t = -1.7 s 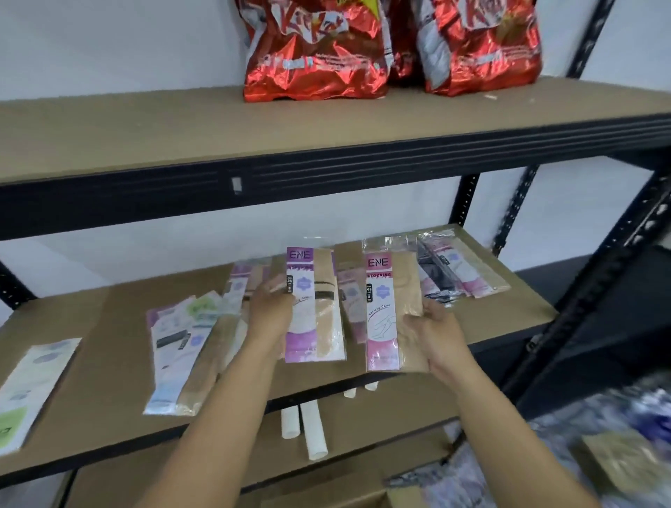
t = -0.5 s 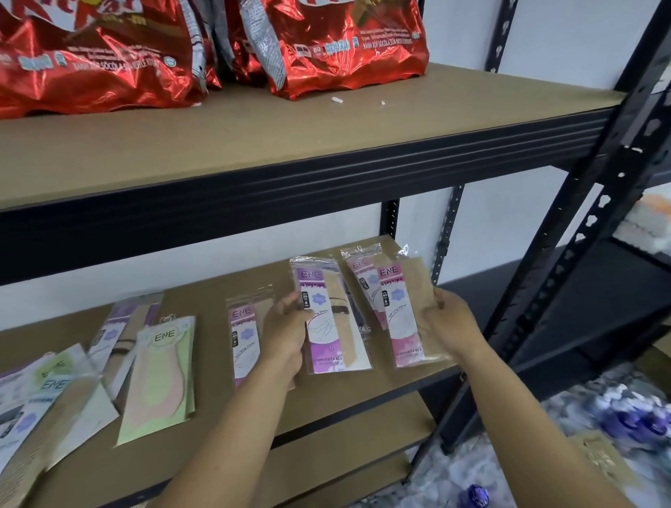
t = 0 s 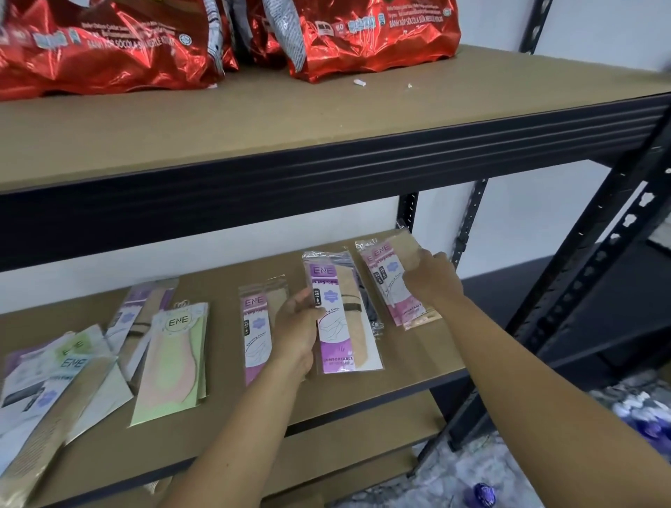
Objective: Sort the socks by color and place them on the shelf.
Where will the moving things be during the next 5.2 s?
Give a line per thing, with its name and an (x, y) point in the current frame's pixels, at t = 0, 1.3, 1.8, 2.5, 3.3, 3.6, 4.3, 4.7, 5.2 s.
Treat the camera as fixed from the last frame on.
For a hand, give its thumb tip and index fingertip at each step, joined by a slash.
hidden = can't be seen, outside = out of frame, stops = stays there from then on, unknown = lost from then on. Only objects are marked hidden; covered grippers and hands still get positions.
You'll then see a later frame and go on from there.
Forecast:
purple-label beige stocking pack: (342, 312) (257, 342) (218, 342) (194, 354) (269, 327) (271, 323) (273, 326) stops
pink-label beige stocking pack: (261, 327) (261, 327) (261, 327) (257, 321) (391, 275) (392, 272) (389, 275) (380, 278) (380, 278)
pink liner socks on green card: (171, 363) (171, 363) (171, 363) (171, 363) (171, 363) (171, 363) (171, 363) (172, 349) (161, 359)
left hand: (325, 311)/(320, 290) (232, 340)/(236, 327) (193, 348)/(185, 333) (158, 358)/(155, 340) (262, 340)/(254, 325) (274, 338)/(266, 321) (269, 338)/(260, 322) (182, 369)/(183, 354) (111, 343)/(92, 333)
right hand: (411, 275)/(419, 258) (282, 344)/(281, 320) (263, 343)/(256, 328) (236, 378)/(278, 321) (385, 312)/(415, 279) (383, 306)/(406, 279) (388, 295)/(415, 268) (267, 333)/(269, 317) (126, 394)/(186, 346)

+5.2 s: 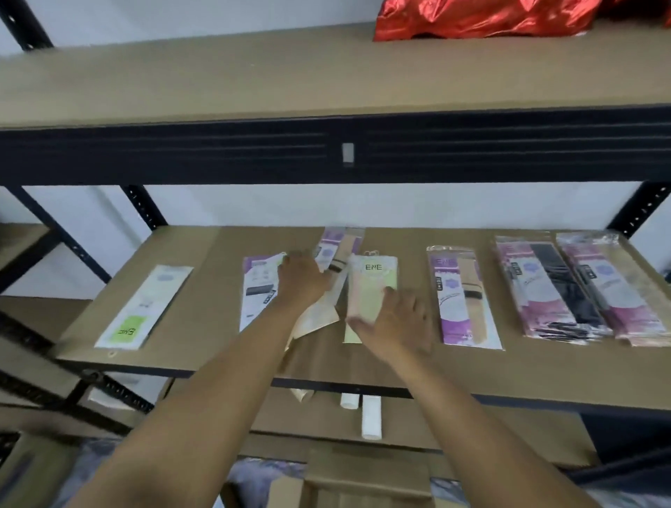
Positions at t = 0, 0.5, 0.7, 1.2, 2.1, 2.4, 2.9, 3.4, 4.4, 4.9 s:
purple-label beige stocking pack: (338, 255) (338, 254) (341, 254) (339, 237) (338, 284) (341, 288) (309, 299) (303, 306) (355, 303) (355, 311)
purple-label beige stocking pack: (259, 287) (259, 287) (259, 287) (259, 287) (259, 287) (259, 287) (262, 302) (249, 271) (276, 317) (277, 316)
blue-label fishnet stocking pack: (274, 320) (274, 320) (274, 320) (274, 320) (274, 320) (293, 326) (285, 332) stops
white liner socks on green card: (317, 314) (317, 314) (317, 314) (317, 314) (317, 314) (270, 284) (275, 280) stops
left hand: (330, 270)/(311, 258) (357, 270)/(317, 246) (353, 271)/(313, 239) (334, 213)/(326, 211) (265, 278)/(246, 283) (298, 305)/(272, 300) (239, 272)/(244, 272) (225, 235)/(227, 238) (295, 356)/(294, 337) (275, 301)/(256, 308)
right hand: (349, 315)/(390, 291) (347, 328)/(389, 315) (347, 327)/(390, 312) (347, 320)/(394, 298) (357, 289)/(360, 260) (358, 294)/(359, 266) (327, 305)/(324, 276) (320, 308)/(322, 284) (369, 302)/(373, 276) (372, 313)/(374, 284)

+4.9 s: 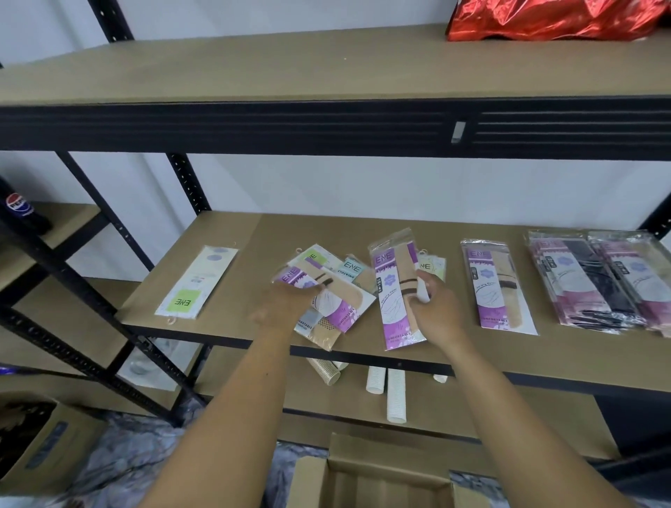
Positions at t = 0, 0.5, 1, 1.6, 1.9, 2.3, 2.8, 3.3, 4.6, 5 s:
purple-label beige stocking pack: (401, 291) (458, 292) (498, 291) (499, 278) (511, 262) hidden hidden hidden hidden hidden
purple-label beige stocking pack: (324, 294) (345, 264) (400, 276) (431, 276) (464, 277) (497, 270) (493, 273) (500, 284) stops
blue-label fishnet stocking pack: (324, 325) (324, 325) (324, 325) (324, 325) (324, 325) (324, 325) (324, 325) (326, 306) (382, 290) (359, 290)
white liner socks on green card: (320, 260) (320, 260) (320, 260) (320, 260) (320, 260) (320, 260) (320, 260) (320, 260) (326, 275) (294, 291)
pink liner socks on green card: (431, 268) (431, 268) (431, 268) (431, 268) (431, 268) (431, 268) (437, 282) (439, 279) (403, 289) (403, 289)
left hand: (324, 280)/(303, 288) (340, 252)/(326, 250) (389, 265)/(380, 263) (418, 267)/(417, 260) (453, 268)/(447, 257) (449, 251)/(455, 250) (444, 293)/(417, 266) (386, 281)/(390, 273) (337, 296)/(339, 278) (317, 311)/(294, 291)
right hand: (417, 293)/(418, 268) (472, 297)/(486, 272) (523, 305)/(524, 281) (484, 300)/(488, 283) (480, 283)/(503, 260) (485, 299)/(514, 267) (477, 297)/(502, 272) (416, 313)/(422, 298) (403, 286)/(396, 271) (373, 275)/(381, 256)

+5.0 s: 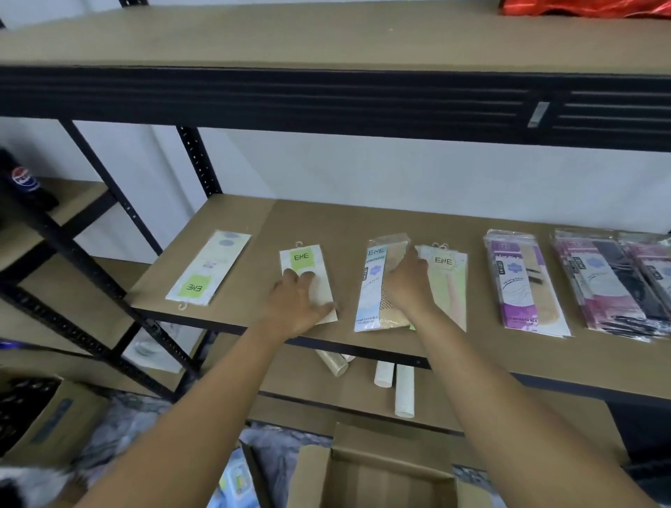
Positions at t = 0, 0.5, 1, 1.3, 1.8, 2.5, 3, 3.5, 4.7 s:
blue-label fishnet stocking pack: (382, 284) (364, 286) (359, 306) stops
white liner socks on green card: (308, 281) (304, 291) (301, 274) (314, 274) (360, 283) (389, 262) (397, 277) (410, 283) (313, 278)
gray liner socks on green card: (209, 267) (209, 267) (209, 267) (209, 267) (240, 281) (307, 257) (352, 300) (368, 287) (274, 271)
left hand: (335, 303)/(310, 281) (312, 343)/(307, 297) (285, 305)/(288, 287) (250, 294)/(259, 288) (246, 340)/(254, 295) (265, 245)/(267, 245) (334, 247)/(335, 235) (353, 269)/(348, 263) (268, 291)/(272, 280)
right hand: (394, 269)/(402, 249) (366, 282)/(374, 269) (313, 287)/(323, 269) (335, 287)/(340, 255) (385, 294)/(374, 256) (415, 274)/(418, 255) (418, 277)/(420, 267) (423, 289)/(428, 283) (310, 312)/(308, 297)

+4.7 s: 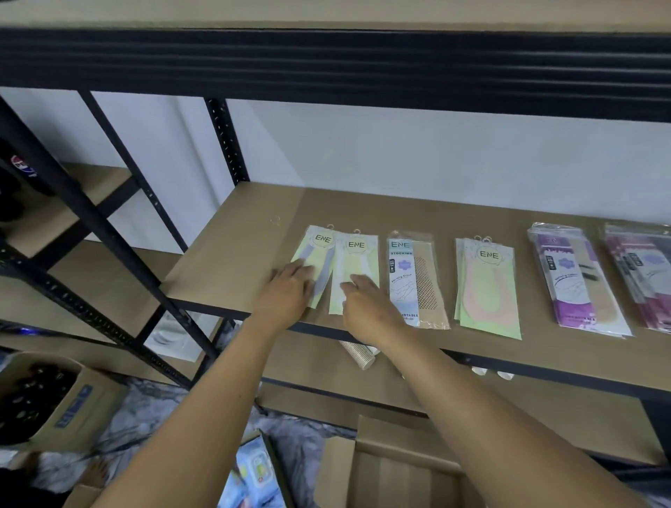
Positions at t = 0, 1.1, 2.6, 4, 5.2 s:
white liner socks on green card: (355, 270) (367, 278) stops
gray liner socks on green card: (313, 263) (306, 266) (306, 266) (306, 266) (286, 218)
pink liner socks on green card: (490, 288) (514, 287) (542, 291) (341, 235) (315, 264)
peach liner socks on green card: hidden (469, 276) (480, 236) (253, 263) (244, 258)
left hand: (308, 283)/(310, 272) (454, 293)/(472, 282) (462, 274)/(476, 246) (260, 302)/(258, 281) (263, 256)/(265, 227)
right hand: (353, 306)/(349, 290) (483, 303)/(541, 285) (562, 308)/(567, 275) (352, 248)/(358, 229) (321, 272)/(326, 264)

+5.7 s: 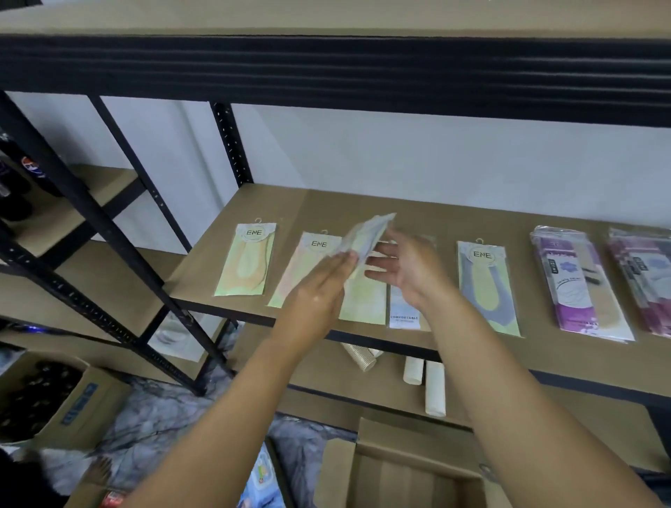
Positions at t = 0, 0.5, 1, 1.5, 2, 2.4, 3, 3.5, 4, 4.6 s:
blue-label fishnet stocking pack: (407, 312) (422, 277) (428, 279) (427, 271) (433, 283) (359, 284) (364, 294) (486, 295) (533, 315) (406, 281)
gray liner socks on green card: (362, 243) (504, 287) (490, 286) stops
peach liner socks on green card: (246, 259) (246, 259) (246, 259) (246, 259) (246, 259) (246, 257) (242, 255) (406, 249) (429, 277) (442, 259)
left hand: (332, 283)/(349, 254) (440, 329)/(428, 287) (442, 333)/(429, 311) (423, 316)/(433, 299) (385, 301)/(388, 282) (273, 308)/(258, 268) (217, 318)/(235, 272) (373, 289)/(402, 252) (436, 332)/(441, 290) (422, 321)/(402, 283)
right hand: (385, 228)/(375, 235) (537, 290)/(521, 282) (505, 294)/(501, 286) (490, 289)/(503, 278) (441, 281)/(434, 270) (368, 279)/(364, 266) (373, 291)/(367, 278) (494, 294)/(496, 280) (546, 316)/(534, 302) (414, 292)/(411, 275)

